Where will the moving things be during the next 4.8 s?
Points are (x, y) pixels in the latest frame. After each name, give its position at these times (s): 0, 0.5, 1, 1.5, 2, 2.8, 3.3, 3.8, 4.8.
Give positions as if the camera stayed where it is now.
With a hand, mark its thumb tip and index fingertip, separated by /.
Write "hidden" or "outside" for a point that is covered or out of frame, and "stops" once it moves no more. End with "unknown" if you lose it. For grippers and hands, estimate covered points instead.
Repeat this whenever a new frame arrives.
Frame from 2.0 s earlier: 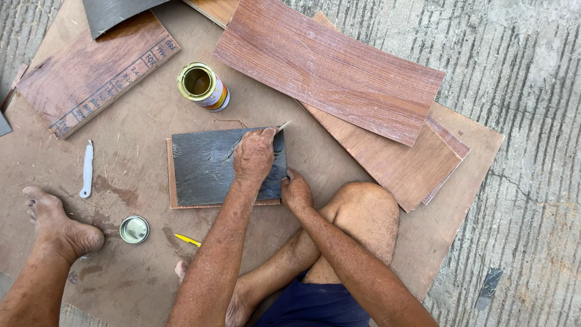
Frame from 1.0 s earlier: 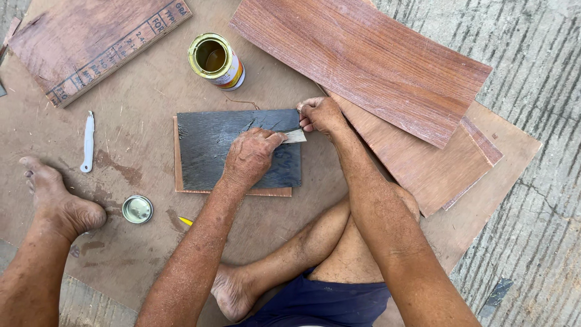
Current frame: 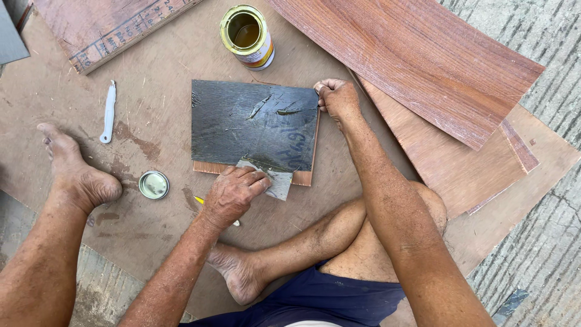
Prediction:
dark gray rectangular laminate sheet: (254, 125) (252, 120) (254, 117) (270, 109) (275, 110) (268, 113) (287, 121) (417, 102) (452, 263)
small laminate glue spreader: (269, 180) (304, 121) (268, 182) (236, 186) (181, 95) (292, 102) (203, 178) (213, 190) (201, 191)
left hand: (257, 188)/(267, 181) (284, 126)/(295, 120) (254, 190)/(264, 183) (229, 204)/(240, 192) (176, 101)/(169, 97) (40, 119)/(79, 131) (196, 181)/(196, 168) (213, 201)/(215, 197) (347, 244)/(346, 211)
right hand: (315, 87)/(314, 88) (315, 84)/(313, 87) (318, 81)/(316, 83) (339, 68)/(335, 68) (339, 70)/(335, 71) (337, 71)/(333, 73) (351, 73)/(346, 73) (549, 109)/(539, 107) outside

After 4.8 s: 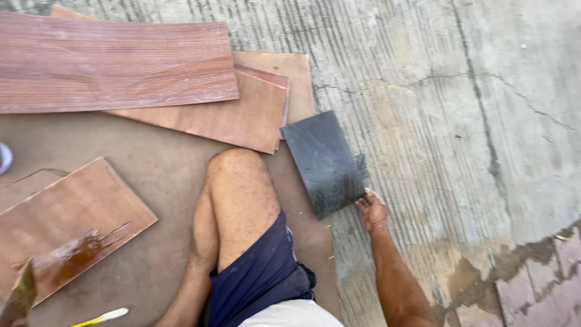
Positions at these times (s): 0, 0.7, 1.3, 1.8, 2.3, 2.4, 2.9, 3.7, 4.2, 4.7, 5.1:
dark gray rectangular laminate sheet: (323, 164) (267, 120) stops
small laminate glue spreader: (22, 291) (18, 303) (136, 203) (43, 255) (31, 250) (77, 280) (10, 232) outside outside outside outside
left hand: (218, 213)/(198, 192) outside outside (2, 283)/outside (14, 263)/(22, 252) (55, 290)/(64, 279) outside/(2, 233) outside outside outside outside
right hand: (367, 186)/(364, 182) (219, 132)/(215, 128) (98, 145)/(91, 140) (91, 147)/(85, 143) (92, 148)/(87, 143) (89, 149)/(83, 145) (88, 150)/(83, 145) (93, 151)/(85, 146) (92, 149)/(84, 143) (94, 154)/(87, 148) (91, 155)/(84, 148)

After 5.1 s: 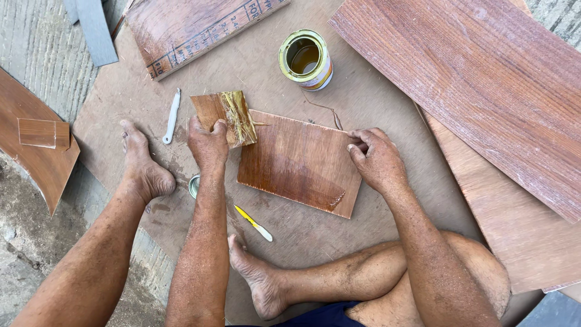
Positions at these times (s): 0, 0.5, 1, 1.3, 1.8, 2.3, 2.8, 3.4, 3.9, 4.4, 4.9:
small laminate glue spreader: (224, 119) (272, 145) (229, 119) (259, 137) (217, 96) (230, 110) (230, 96) (234, 125) (345, 169) (331, 206) (293, 187)
left hand: (222, 122)/(211, 119) (263, 145)/(257, 137) (223, 129)/(215, 121) (243, 144)/(238, 136) (207, 104)/(201, 94) (221, 115)/(212, 106) (222, 94)/(217, 67) (227, 132)/(219, 118) (116, 124)/(121, 138) (133, 140)/(135, 147) (283, 200)/(281, 184)
right hand: (351, 148)/(351, 135) (352, 146)/(352, 135) (352, 144)/(352, 132) (351, 147)/(352, 136) (348, 151)/(351, 135) (347, 150)/(350, 134) (355, 152)/(363, 132) (360, 150)/(366, 132) (375, 138)/(373, 128) (377, 143)/(376, 132) (370, 147)/(372, 133)

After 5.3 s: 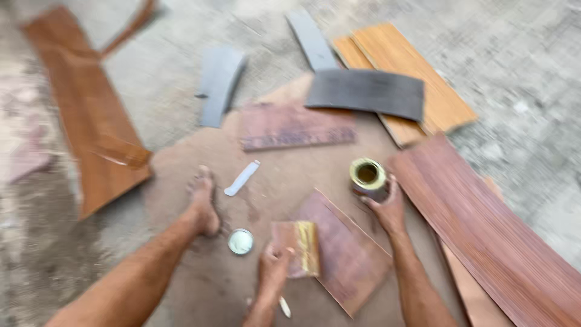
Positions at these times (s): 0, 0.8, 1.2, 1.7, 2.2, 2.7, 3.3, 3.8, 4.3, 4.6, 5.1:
small laminate glue spreader: (296, 248) (288, 257) (299, 269) (316, 283) (327, 267) (332, 260) (345, 260) (353, 245) (357, 256) (367, 302) (346, 326)
open glue can: (369, 179) (349, 258) (348, 268) (354, 261) (366, 258) (371, 247) (417, 232) (437, 234) (447, 234) stops
left hand: (247, 199)/(241, 196) (276, 264)/(274, 253) (287, 276)/(287, 267) (296, 284)/(300, 278) (307, 268)/(315, 264) (314, 272)/(322, 265) (335, 278)/(335, 269) (350, 258)/(344, 249) (345, 267)/(344, 256) (355, 307)/(361, 302) (337, 324)/(344, 320)
right hand: (359, 198)/(393, 171) (362, 259)/(350, 239) (366, 266)/(352, 246) (359, 269)/(374, 238) (364, 268)/(384, 238) (364, 260)/(387, 231) (388, 247)/(434, 223) (402, 250)/(449, 227) (408, 248)/(462, 229) stops

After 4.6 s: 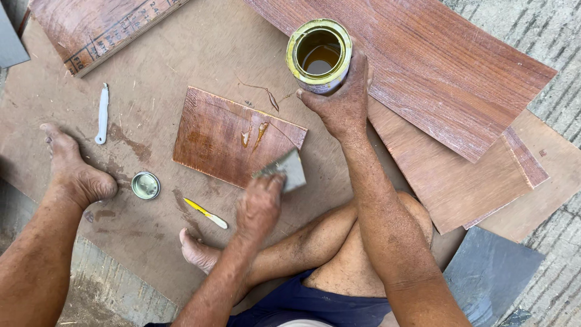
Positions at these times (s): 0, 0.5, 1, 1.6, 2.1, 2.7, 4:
small laminate glue spreader: (284, 172) (269, 203) (260, 211) (193, 125) (216, 109) (163, 137) (175, 143)
open glue can: (320, 56) (323, 56) (325, 53) (316, 52) (308, 57) (308, 58) (315, 55)
left hand: (273, 182)/(278, 174) (259, 206)/(265, 199) (240, 212)/(249, 205) (26, 124)/(61, 141) (17, 120)/(72, 131) (144, 131)/(133, 129) (116, 122)/(107, 132)
right hand: (297, 97)/(349, 39) (300, 96)/(351, 41) (300, 96)/(349, 39) (297, 94)/(340, 40) (292, 97)/(327, 51) (288, 99)/(324, 52) (294, 98)/(336, 42)

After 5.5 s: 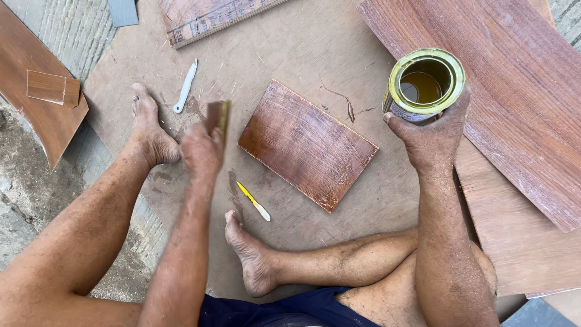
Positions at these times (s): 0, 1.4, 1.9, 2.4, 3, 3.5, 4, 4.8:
small rectangular plywood board: (307, 145) (307, 145) (280, 147) (276, 166) (274, 185) (288, 199) outside outside
small laminate glue spreader: (218, 123) (231, 122) (224, 151) (226, 146) (222, 181) (215, 171) (317, 213) (273, 167)
open glue can: (425, 85) (321, 74) stops
left hand: (203, 109)/(184, 109) (222, 114)/(227, 110) (231, 142)/(238, 139) (232, 150)/(243, 145) (209, 175)/(221, 165) (215, 176)/(231, 164) (305, 211)/(335, 186) (254, 167)/(270, 155)
right hand: (384, 121)/(448, 75) (339, 127)/(390, 89) (313, 166)/(351, 156) (330, 187)/(348, 176) (307, 245)/(314, 190) (314, 244)/(322, 204) outside (432, 221)/(491, 194)

